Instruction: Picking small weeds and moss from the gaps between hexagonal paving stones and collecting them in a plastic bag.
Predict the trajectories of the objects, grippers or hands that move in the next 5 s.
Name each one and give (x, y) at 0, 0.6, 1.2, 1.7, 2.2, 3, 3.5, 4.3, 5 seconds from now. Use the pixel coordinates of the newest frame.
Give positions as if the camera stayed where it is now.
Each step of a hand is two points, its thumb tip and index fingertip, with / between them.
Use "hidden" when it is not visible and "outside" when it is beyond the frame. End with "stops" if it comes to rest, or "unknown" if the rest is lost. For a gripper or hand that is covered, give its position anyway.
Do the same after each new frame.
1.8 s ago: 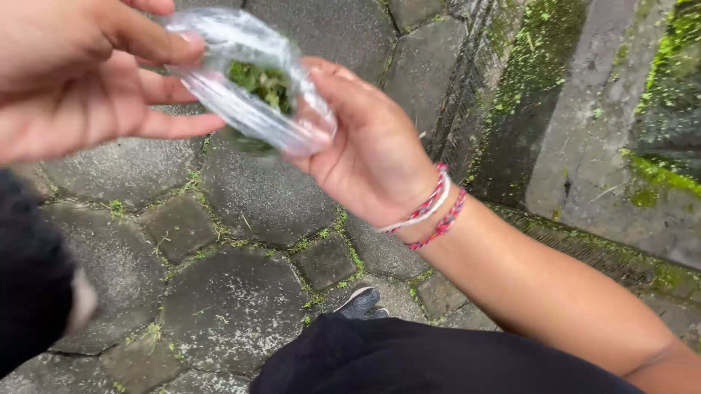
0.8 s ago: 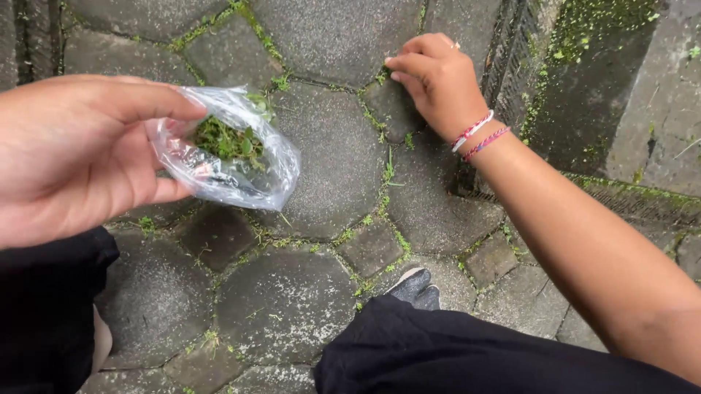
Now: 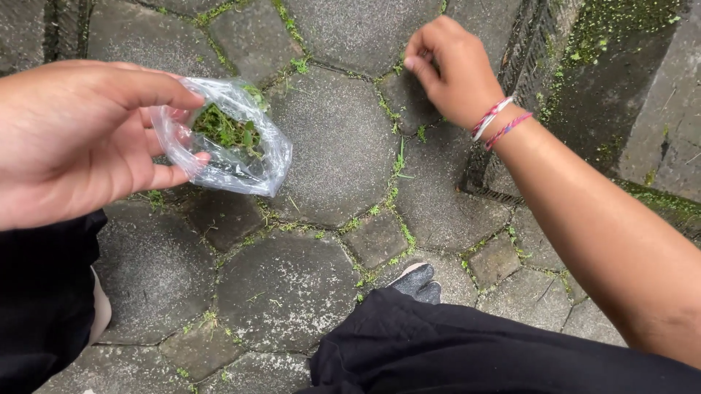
clear plastic bag of weeds: (225, 136) (226, 141) (235, 129) (210, 114) (189, 162) (195, 160) (192, 160) (189, 161) (185, 128)
left hand: (203, 100)/(176, 89) (206, 103)/(168, 89) (210, 94)/(196, 88) (185, 52)/(207, 57) (147, 121)/(173, 120) (169, 114)/(193, 117) (155, 118)/(181, 121) (152, 116)/(180, 121) (138, 87)/(180, 95)
right hand: (414, 58)/(414, 60) (407, 67)/(411, 66) (254, 87)/(265, 85) (220, 105)/(229, 95) (304, 45)/(297, 34) (285, 82)/(295, 70) (300, 68)/(310, 57) (300, 6)/(310, 1) (282, 26)/(284, 28)

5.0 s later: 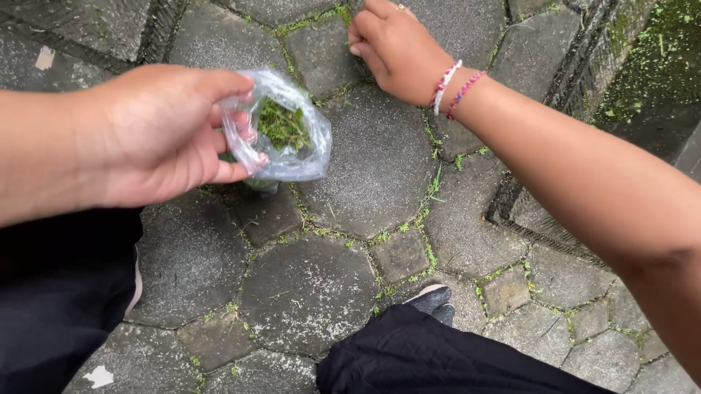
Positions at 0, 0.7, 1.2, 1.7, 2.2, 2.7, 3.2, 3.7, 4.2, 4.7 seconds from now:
clear plastic bag of weeds: (277, 128) (273, 106) (271, 113) (262, 112) (262, 106) (253, 101) (232, 68) (135, 34) (65, 79) (79, 67)
left hand: (252, 86)/(276, 98) (258, 61)/(259, 65) (242, 65)/(258, 73) (235, 66)/(241, 72) (233, 60)/(249, 64) (239, 49)/(251, 57) (182, 8)/(216, 21) outside outside outside/(14, 29)
right hand: (356, 45)/(358, 47) (275, 90)/(283, 91) (342, 0)/(364, 7) unknown

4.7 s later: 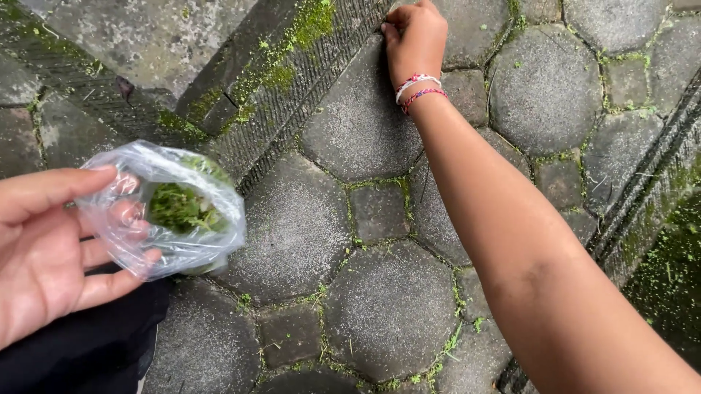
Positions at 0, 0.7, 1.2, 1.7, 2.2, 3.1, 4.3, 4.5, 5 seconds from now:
clear plastic bag of weeds: (166, 210) (167, 213) (176, 216) (240, 193) (279, 268) (278, 293) (275, 297) (272, 296) (276, 284)
left hand: (114, 174)/(133, 181) (115, 179)/(127, 187) (131, 184)/(146, 182) (216, 158)/(238, 164) (252, 236)/(262, 238) (260, 259)/(265, 262) (255, 265)/(259, 268) (252, 263)/(256, 267) (256, 252)/(258, 257)
right hand: (388, 28)/(387, 22) (337, 4)/(342, 2) (332, 5)/(338, 15) (254, 191)/(259, 193) (391, 174)/(391, 181) (350, 181)/(363, 189) (350, 200)/(350, 209) (346, 239)/(349, 238) (354, 238)/(354, 241)

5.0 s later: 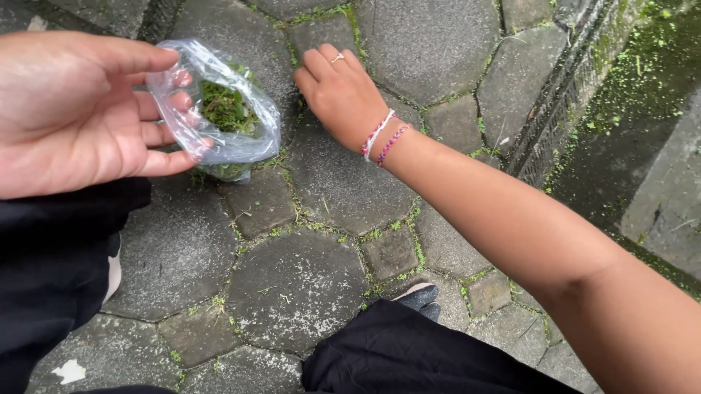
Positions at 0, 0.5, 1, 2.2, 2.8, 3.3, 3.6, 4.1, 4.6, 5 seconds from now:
clear plastic bag of weeds: (217, 107) (227, 107) (247, 114) (361, 106) (359, 117) (352, 114) (353, 120) (355, 126) (357, 127) (349, 121)
left hand: (178, 61)/(182, 70) (189, 52)/(200, 67) (232, 63)/(254, 75) (369, 72)/(376, 90) (369, 86)/(373, 108) (363, 79)/(367, 104) (362, 86)/(366, 110) (369, 95)/(373, 119) (369, 95)/(371, 116) (362, 84)/(360, 101)
right hand: (310, 83)/(311, 85) (262, 48)/(269, 52) (255, 127)/(249, 126) (450, 139)/(458, 129) (454, 148)/(457, 144) (466, 166)/(463, 165) (461, 174)/(468, 166) (432, 174)/(433, 168) (435, 180)/(430, 175) (442, 154)/(438, 158)

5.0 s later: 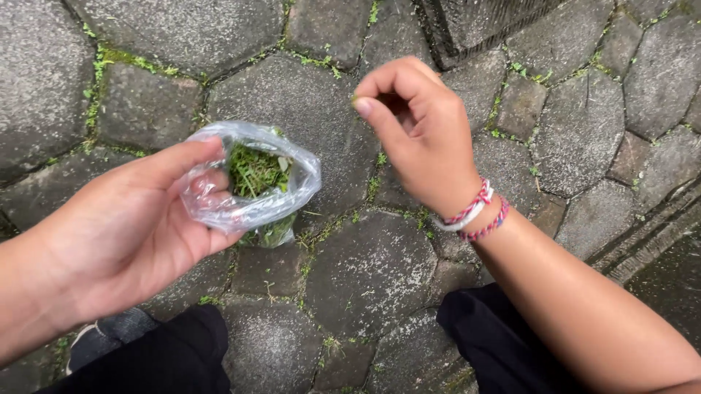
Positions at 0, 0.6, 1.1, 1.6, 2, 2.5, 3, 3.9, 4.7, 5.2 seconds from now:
clear plastic bag of weeds: (252, 180) (247, 158) (202, 152) (227, 148) (206, 160) (200, 161) (191, 159) (187, 138) (203, 178) (195, 183)
left hand: (218, 144)/(238, 151) (228, 108)/(233, 124) (166, 102)/(176, 128) (174, 108)/(191, 122) (148, 121)/(162, 137) (146, 127)/(155, 141) (136, 126)/(142, 135) (131, 89)/(148, 104) (147, 136)/(156, 151) (142, 141)/(146, 158)
right hand: (353, 105)/(354, 113) (269, 119)/(270, 109) (373, 18)/outside outside/(380, 2) outside outside outside (215, 109)/(220, 105) (345, 53)/(312, 40) (316, 51)/(313, 58)

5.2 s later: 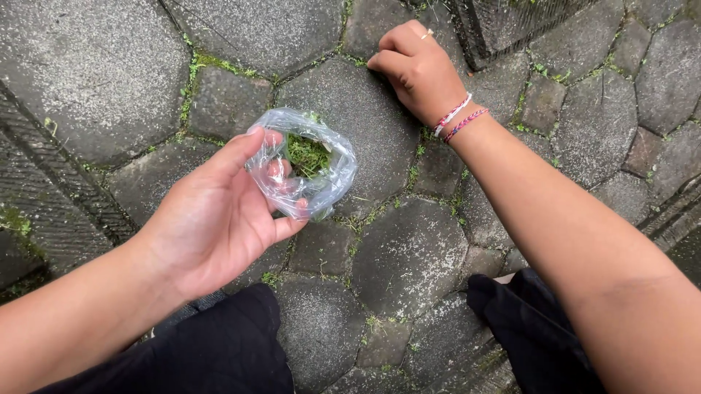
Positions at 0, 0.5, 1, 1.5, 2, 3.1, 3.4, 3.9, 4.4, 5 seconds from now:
clear plastic bag of weeds: (302, 164) (295, 160) (299, 158) (298, 158) (286, 150) (265, 139) (266, 149) (267, 149) (258, 161) (230, 136)
left hand: (265, 130)/(268, 143) (256, 124)/(270, 139) (260, 123)/(271, 141) (259, 124)/(268, 140) (244, 115)/(256, 129) (217, 106)/(239, 121) (216, 116)/(235, 128) (217, 118)/(236, 128) (213, 137)/(232, 142) (196, 112)/(218, 122)
right hand: (374, 59)/(371, 65) (391, 76)/(384, 75) (389, 67)/(391, 73) (360, 63)/(358, 60) (342, 64)/(343, 67) outside outside outside outside (267, 97)/(266, 103)

